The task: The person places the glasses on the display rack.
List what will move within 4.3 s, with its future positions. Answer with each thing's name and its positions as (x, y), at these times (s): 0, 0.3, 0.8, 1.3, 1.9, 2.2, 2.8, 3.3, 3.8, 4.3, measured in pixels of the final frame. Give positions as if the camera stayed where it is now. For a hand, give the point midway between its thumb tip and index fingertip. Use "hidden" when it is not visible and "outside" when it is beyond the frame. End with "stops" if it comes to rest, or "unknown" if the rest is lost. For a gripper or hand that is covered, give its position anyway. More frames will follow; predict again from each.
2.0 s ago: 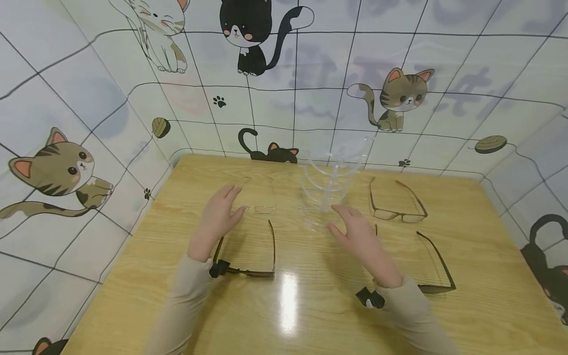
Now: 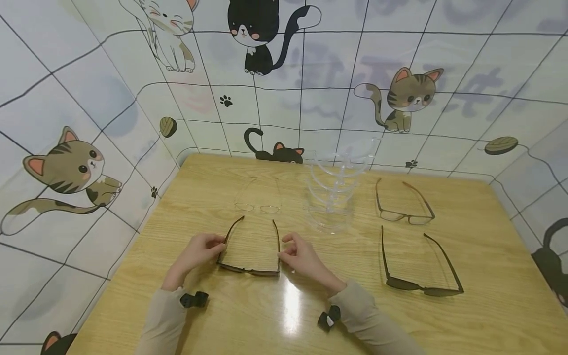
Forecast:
brown sunglasses: (248, 270) (247, 271) (250, 270) (263, 262) (280, 255) (288, 252) (304, 251) (319, 247) (328, 236) (333, 222)
left hand: (229, 243) (228, 245) (228, 244) (238, 236) (254, 230) (261, 228) (279, 224) (294, 219) (303, 210) (307, 199)
right hand: (283, 249) (282, 253) (285, 252) (299, 245) (317, 239) (325, 237) (343, 236) (358, 235) (366, 224) (368, 210)

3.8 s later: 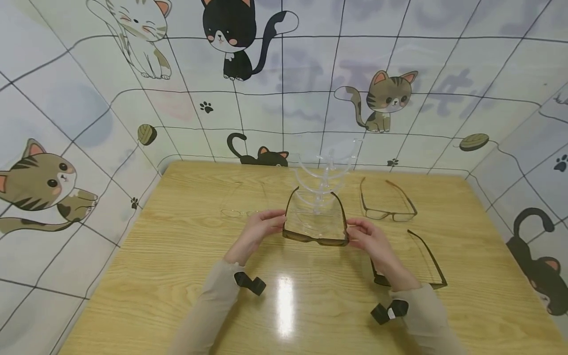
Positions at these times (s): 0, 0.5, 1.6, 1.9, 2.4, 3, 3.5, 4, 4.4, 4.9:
brown sunglasses: (314, 240) (319, 225) (317, 208) stops
left hand: (289, 215) (293, 204) (293, 191) (293, 192) (294, 193) (294, 195) (294, 196) (294, 195) (290, 194) (281, 195)
right hand: (351, 226) (353, 212) (348, 195) (347, 196) (348, 197) (347, 194) (348, 195) (348, 196) (351, 197) (350, 201)

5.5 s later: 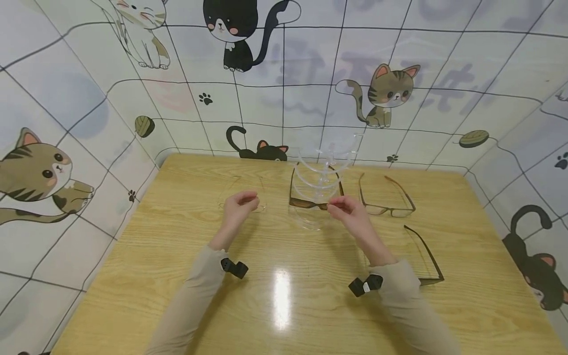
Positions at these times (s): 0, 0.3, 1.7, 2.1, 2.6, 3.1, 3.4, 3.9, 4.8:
thin gold-framed clear glasses: (243, 206) (243, 206) (243, 206) (243, 206) (243, 206) (241, 210) (240, 212) (239, 219) (258, 231)
left hand: (261, 198) (250, 201) (216, 199) (220, 193) (224, 192) (221, 196) (217, 197) (214, 207) (230, 216)
right hand: (333, 205) (321, 207) (275, 205) (271, 202) (267, 198) (266, 200) (267, 202) (268, 203) (289, 212)

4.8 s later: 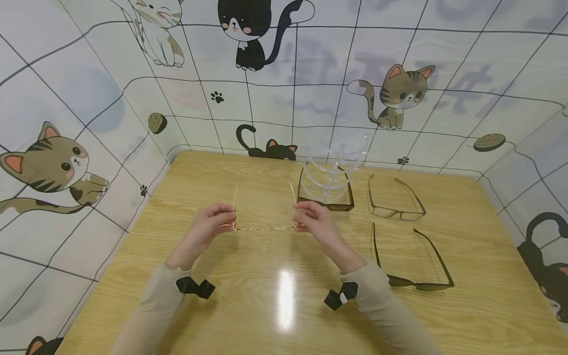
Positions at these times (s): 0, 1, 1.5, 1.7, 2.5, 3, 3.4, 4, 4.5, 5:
thin gold-framed clear glasses: (265, 229) (296, 240) (310, 239) (316, 235) (323, 218) (321, 213) (323, 208) (326, 190) stops
left hand: (238, 213) (270, 219) (284, 218) (289, 214) (298, 199) (297, 195) (296, 190) (303, 175) stops
right hand: (297, 211) (332, 226) (346, 226) (351, 223) (358, 206) (356, 200) (357, 197) (359, 182) stops

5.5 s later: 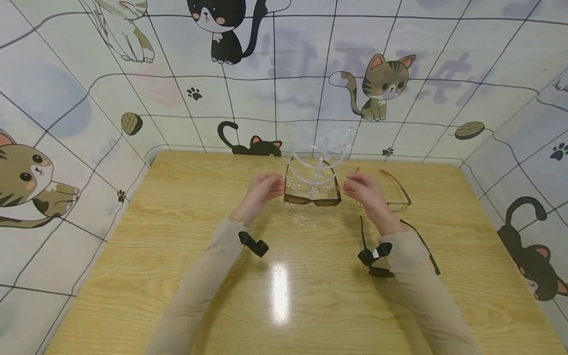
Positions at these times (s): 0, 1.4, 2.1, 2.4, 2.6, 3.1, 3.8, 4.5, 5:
black sunglasses: (401, 272) (401, 272) (401, 272) (401, 272) (401, 272) (404, 274) (404, 275) (395, 268) (389, 261)
left hand: (285, 177) (330, 226) (359, 243) (364, 245) (366, 247) (370, 250) (372, 250) (363, 240) (354, 233)
right hand: (349, 179) (389, 221) (423, 237) (434, 242) (439, 245) (436, 251) (436, 253) (432, 249) (428, 242)

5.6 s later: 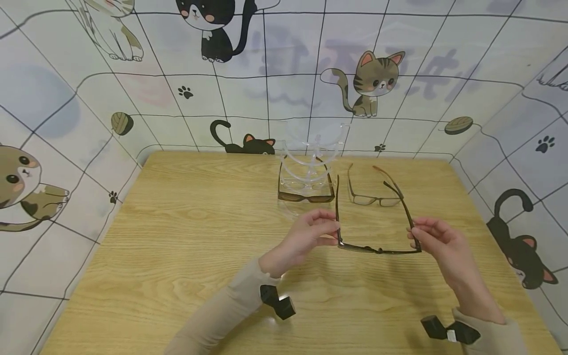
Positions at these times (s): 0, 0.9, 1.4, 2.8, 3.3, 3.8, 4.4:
black sunglasses: (377, 250) (352, 237) (336, 225) (318, 175) (316, 168) stops
left hand: (342, 223) (316, 212) (301, 202) (284, 155) (283, 148) stops
right hand: (417, 227) (391, 208) (374, 197) (352, 151) (349, 146) stops

